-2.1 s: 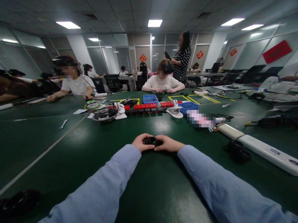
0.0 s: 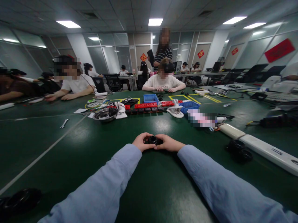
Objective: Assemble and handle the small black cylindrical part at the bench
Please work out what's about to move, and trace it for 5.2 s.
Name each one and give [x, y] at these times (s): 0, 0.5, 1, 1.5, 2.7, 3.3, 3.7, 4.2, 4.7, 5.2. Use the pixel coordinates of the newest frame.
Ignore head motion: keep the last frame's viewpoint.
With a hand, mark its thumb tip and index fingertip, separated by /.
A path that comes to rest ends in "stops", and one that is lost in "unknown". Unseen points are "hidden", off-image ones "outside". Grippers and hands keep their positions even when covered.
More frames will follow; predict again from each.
right hand: [155, 149]/[152, 143] [153, 147]/[155, 141] [152, 149]/[153, 142] [155, 149]/[153, 143] [153, 148]/[151, 138] [157, 149]/[152, 142] [157, 149]/[153, 142] [151, 144]/[153, 136] [156, 149]/[153, 144] [156, 149]/[154, 144]

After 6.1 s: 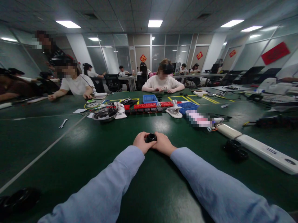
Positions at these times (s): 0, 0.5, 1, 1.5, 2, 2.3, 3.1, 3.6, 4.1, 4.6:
right hand: [151, 144]/[154, 139] [155, 148]/[151, 141] [155, 148]/[152, 142] [152, 144]/[156, 140] [156, 149]/[151, 141] [156, 148]/[150, 141] [155, 148]/[154, 142] [151, 151]/[151, 139] [155, 149]/[153, 143] [155, 149]/[153, 143]

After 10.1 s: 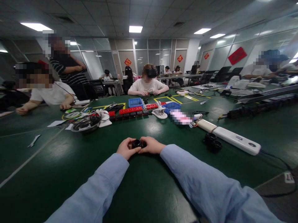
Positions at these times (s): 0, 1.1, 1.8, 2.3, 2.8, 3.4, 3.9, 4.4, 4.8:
black cylindrical plastic base: [134, 145] [135, 147] [134, 142] [134, 145] [135, 147] [133, 144] [104, 143] [61, 192] [45, 194]
left hand: [140, 149]/[136, 142] [140, 150]/[137, 142] [139, 143]/[134, 140] [140, 152]/[136, 139] [140, 151]/[137, 145] [137, 148]/[134, 142] [110, 146]/[103, 143] [63, 199]/[54, 190] [32, 216]/[31, 203]
right hand: [138, 154]/[141, 146] [139, 153]/[137, 147] [137, 144]/[141, 141] [134, 150]/[136, 136] [135, 143]/[137, 133] [142, 144]/[142, 139] [139, 142]/[140, 133] [138, 144]/[139, 136] [139, 145]/[140, 137]

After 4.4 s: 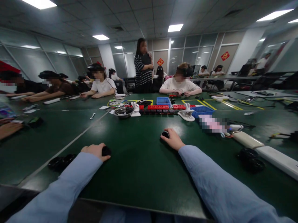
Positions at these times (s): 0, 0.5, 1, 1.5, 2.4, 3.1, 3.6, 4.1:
black cylindrical plastic base: [106, 152] [99, 150] hidden hidden [76, 149] stops
black round plastic assembly: [36, 122] [36, 122] [36, 122] [36, 122] [36, 122] [36, 122] [66, 129] [69, 139]
left hand: [110, 155]/[105, 148] [95, 156]/[95, 150] unknown
right hand: [162, 136]/[164, 131] [162, 137]/[164, 131] [163, 138]/[164, 132] [162, 135]/[164, 130] [170, 127]/[168, 128] [170, 131]/[169, 132] stops

